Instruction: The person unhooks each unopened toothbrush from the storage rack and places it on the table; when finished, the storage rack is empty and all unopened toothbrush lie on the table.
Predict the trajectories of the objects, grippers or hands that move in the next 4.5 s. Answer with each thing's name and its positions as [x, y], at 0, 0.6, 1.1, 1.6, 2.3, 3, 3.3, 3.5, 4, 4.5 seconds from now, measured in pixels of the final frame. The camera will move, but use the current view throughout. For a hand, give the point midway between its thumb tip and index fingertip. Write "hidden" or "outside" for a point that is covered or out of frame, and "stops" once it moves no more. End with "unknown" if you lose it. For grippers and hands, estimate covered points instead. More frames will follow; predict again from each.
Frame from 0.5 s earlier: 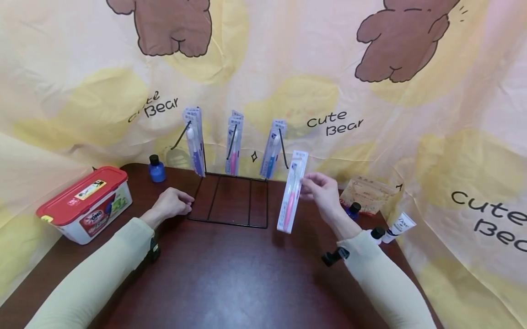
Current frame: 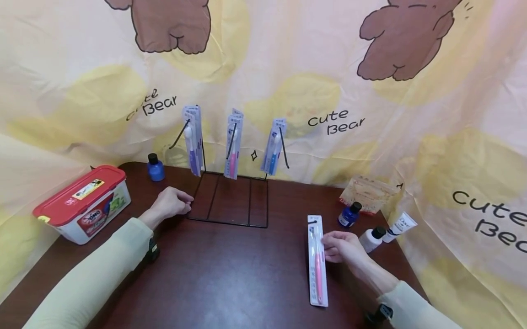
packaged pink toothbrush: [317, 260] [338, 284] [342, 289] stops
packaged blue toothbrush: [274, 148] [274, 148] [274, 148] [274, 148] [274, 148] [288, 161] [300, 213] [303, 247] [311, 285] [312, 287]
right hand: [325, 238] [342, 263] [346, 270] unknown

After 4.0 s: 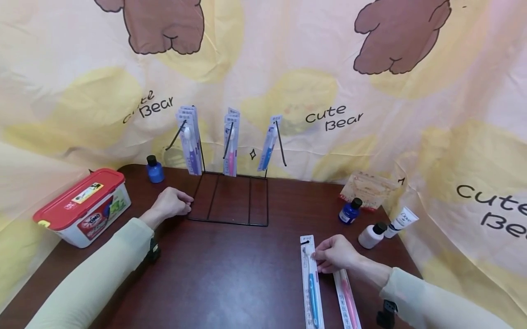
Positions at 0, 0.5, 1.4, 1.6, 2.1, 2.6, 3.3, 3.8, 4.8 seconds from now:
packaged blue toothbrush: [268, 144] [268, 144] [268, 144] [268, 144] [276, 146] [288, 185] [282, 273] [286, 281] [285, 282]
right hand: [317, 258] [319, 261] [302, 174] [288, 144] [281, 134] [301, 171] [288, 247] [292, 255] [276, 161]

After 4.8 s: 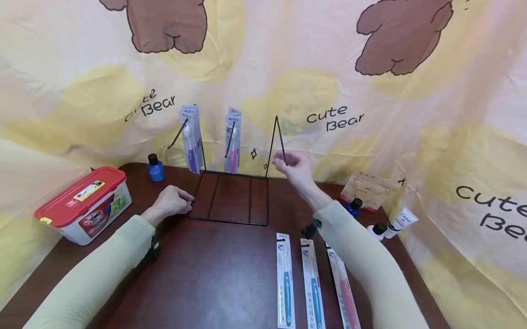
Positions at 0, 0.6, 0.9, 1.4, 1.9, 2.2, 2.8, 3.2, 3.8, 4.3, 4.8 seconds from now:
packaged pink toothbrush: [232, 143] [231, 144] [230, 143] [250, 177] [253, 268] [252, 273] [253, 278] stops
packaged green toothbrush: hidden hidden hidden [233, 142] [233, 142] [233, 142] [233, 142] [233, 142] [231, 140] [233, 148] [230, 201]
right hand: [277, 160] [240, 138] [237, 136] [258, 164] [261, 239] [261, 247] [259, 219] [247, 152] [241, 124] [242, 124] [246, 167]

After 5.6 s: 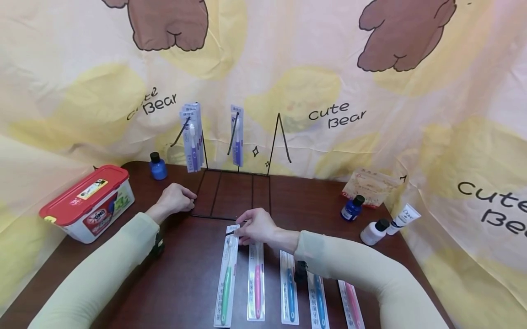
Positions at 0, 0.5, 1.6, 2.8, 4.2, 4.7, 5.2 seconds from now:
packaged purple toothbrush: [237, 135] [237, 135] [237, 135] [236, 136] [226, 216] [207, 264] [206, 269]
left hand: [199, 203] [199, 203] [199, 203] [240, 125] [234, 193] [217, 238] [218, 243]
right hand: [239, 231] [240, 228] [259, 203] [273, 203] stops

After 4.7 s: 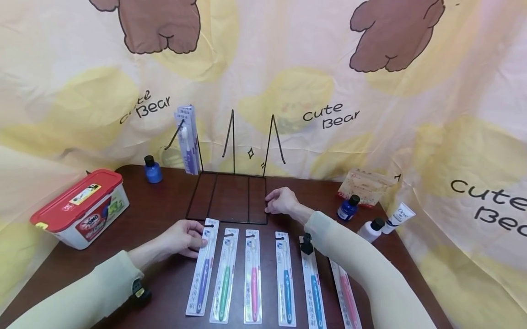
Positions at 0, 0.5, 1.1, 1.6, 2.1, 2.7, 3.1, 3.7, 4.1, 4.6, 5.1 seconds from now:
packaged purple toothbrush: [187, 143] [187, 143] [187, 143] [186, 143] [184, 145] [202, 161] [188, 205] [176, 267] [175, 270] stops
left hand: [213, 240] [213, 246] [202, 211] [187, 144] [187, 147] [202, 162] [193, 200] [184, 255] [182, 261] [186, 244] [192, 188]

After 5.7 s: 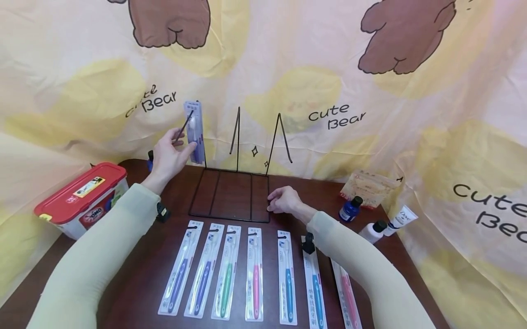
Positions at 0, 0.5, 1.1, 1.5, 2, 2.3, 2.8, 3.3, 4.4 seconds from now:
packaged purple toothbrush: [194, 133] [197, 139] [210, 152] [202, 177] [176, 232] [160, 256] [154, 265] stops
left hand: [193, 136] [199, 138] [213, 147] [206, 167] [188, 216] [174, 237] [168, 246] [165, 243] [197, 122]

